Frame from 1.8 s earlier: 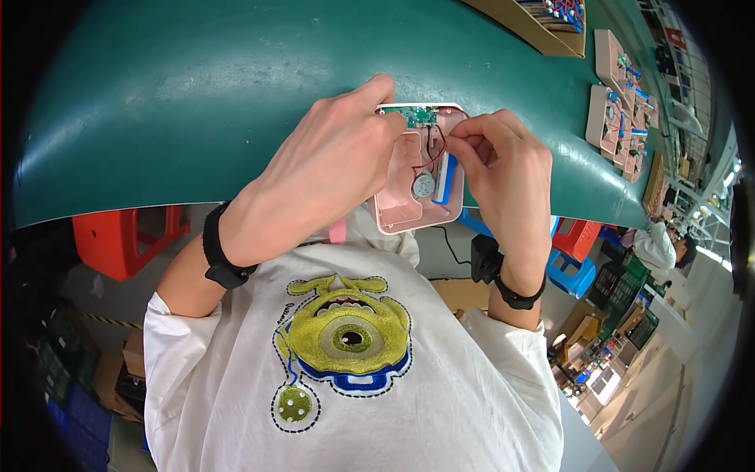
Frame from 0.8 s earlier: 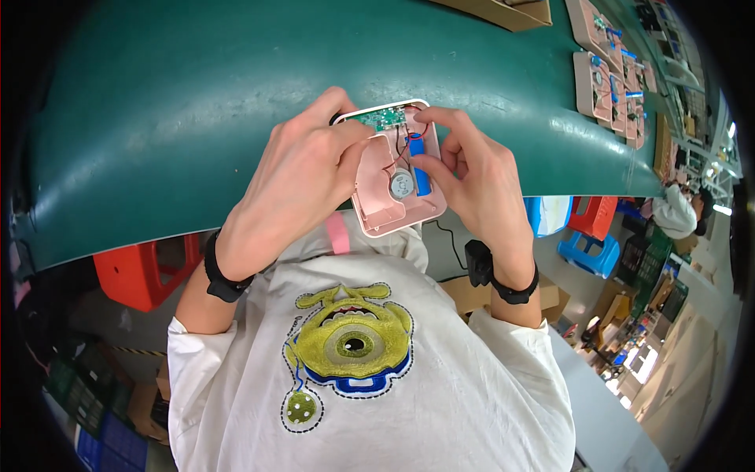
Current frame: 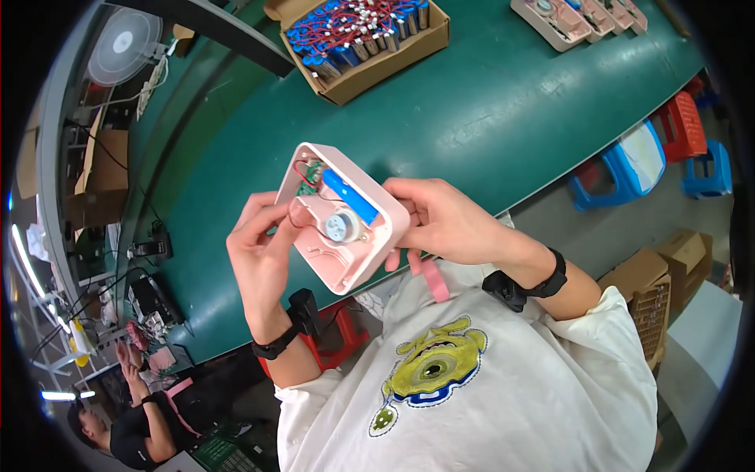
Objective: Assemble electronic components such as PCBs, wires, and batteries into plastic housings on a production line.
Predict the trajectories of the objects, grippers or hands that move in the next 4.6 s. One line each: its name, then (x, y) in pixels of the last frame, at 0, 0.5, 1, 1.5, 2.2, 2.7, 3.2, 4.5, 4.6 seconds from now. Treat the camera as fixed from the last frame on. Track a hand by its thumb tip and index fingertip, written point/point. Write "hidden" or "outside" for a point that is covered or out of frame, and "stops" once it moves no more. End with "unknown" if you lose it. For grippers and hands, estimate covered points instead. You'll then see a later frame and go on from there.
pink plastic housing with electronics: (340, 218) (354, 221) (361, 220) (362, 221) (383, 211) (391, 173) (365, 181) (392, 176) (391, 180)
blue cylindrical battery: (350, 197) (379, 208) (393, 204) (399, 210) (422, 191) (436, 147) (427, 136) (443, 148) (441, 152)
left hand: (299, 216)/(299, 200) (304, 216)/(305, 199) (320, 213)/(319, 197) (346, 208)/(352, 193) (371, 199)/(376, 184) (395, 174)/(394, 159) (399, 184)/(393, 166) (391, 188)/(387, 154) (390, 195)/(386, 150)
right hand: (388, 239)/(366, 220) (407, 242)/(374, 216) (420, 232)/(388, 219) (426, 200)/(397, 175) (414, 207)/(415, 167) (434, 219)/(442, 129) (445, 218)/(425, 132) (446, 220)/(417, 149) (449, 222)/(414, 154)

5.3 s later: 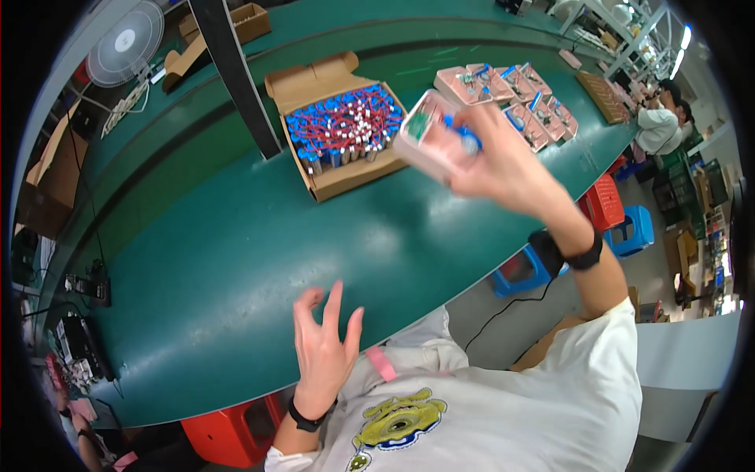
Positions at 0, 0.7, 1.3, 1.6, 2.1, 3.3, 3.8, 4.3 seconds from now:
pink plastic housing with electronics: (440, 139) (384, 59) (409, 57) (409, 57) (409, 57) (409, 57) (409, 57) hidden
pink plastic housing with electronics: (470, 85) (470, 85) (464, 80) (455, 71) (360, 294) (353, 317) (357, 315) (360, 319)
blue cylindrical battery: hidden hidden hidden hidden (392, 261) (392, 261) (394, 314) (387, 297)
blue cylindrical battery: (460, 132) (434, 80) (418, 53) (418, 53) (418, 53) (418, 53) hidden hidden
left hand: (351, 316)/(338, 287) (339, 333)/(321, 315) (336, 322)/(322, 301) (362, 327)/(351, 300) (349, 332)/(310, 279) (339, 296)/(342, 276) (341, 293)/(340, 282) (342, 293)/(343, 283)
right hand: (452, 174)/(458, 123) (375, 76)/(398, 56) (459, 103)/(467, 98) (459, 105)/(468, 101) (405, 315)/(401, 310) (368, 281)/(367, 275) (406, 317)/(389, 305) (388, 306)/(377, 285)

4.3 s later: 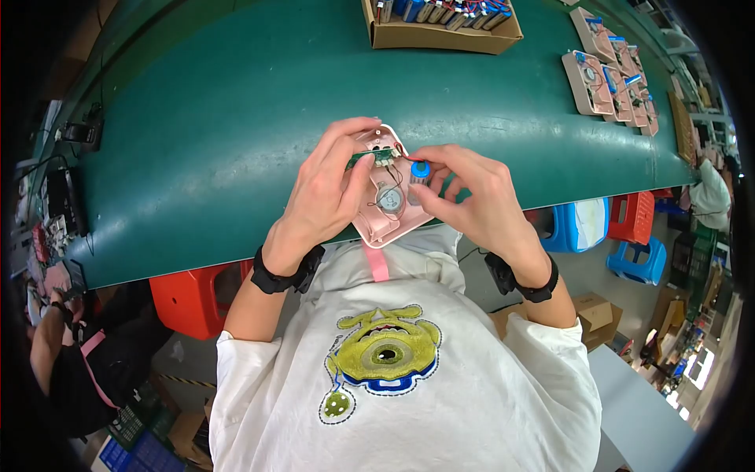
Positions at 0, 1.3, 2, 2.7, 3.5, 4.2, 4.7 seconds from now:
pink plastic housing with electronics: (386, 189) (389, 197) (409, 189) (401, 173) (410, 200) (409, 204) (408, 207)
green circuit board: (375, 156) (382, 162) (392, 160) (375, 112) (385, 162) (389, 169) (391, 171)
left hand: (367, 156)/(372, 143) (364, 152)/(368, 147) (366, 172)/(389, 128) (368, 148)/(382, 111) (380, 178)/(396, 134) (385, 183)/(399, 147) (386, 184)/(402, 150)
right hand: (417, 191)/(413, 160) (412, 173)/(400, 156) (430, 166)/(419, 159) (433, 121)/(417, 112) (437, 159)/(414, 143) (429, 171)/(412, 160) (434, 178)/(420, 167)

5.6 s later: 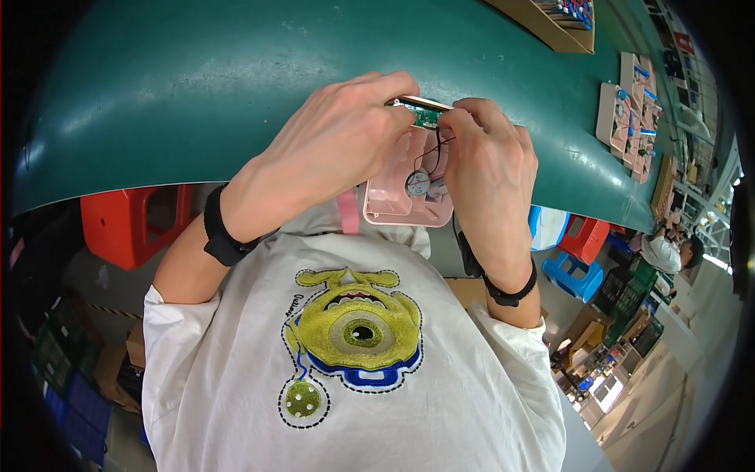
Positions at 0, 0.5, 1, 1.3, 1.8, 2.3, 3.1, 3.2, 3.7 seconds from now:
green circuit board: (422, 117) (415, 115) (399, 119) (410, 119) (414, 117) stops
blue cylindrical battery: hidden hidden hidden hidden (448, 172) (460, 167) (457, 174) (475, 175) (466, 177)
left hand: (392, 129)/(403, 122) (392, 130)/(393, 126) (384, 134)/(376, 116) (387, 134)/(390, 111) (381, 136)/(403, 120) (391, 135)/(405, 119) (388, 142)/(398, 127) stops
right hand: (457, 134)/(448, 124) (455, 134)/(446, 126) (449, 146)/(442, 136) (442, 148)/(446, 136) (455, 192)/(476, 150) (442, 173)/(467, 146) (447, 181)/(466, 156) (451, 178)/(470, 155) (460, 177)/(470, 152)

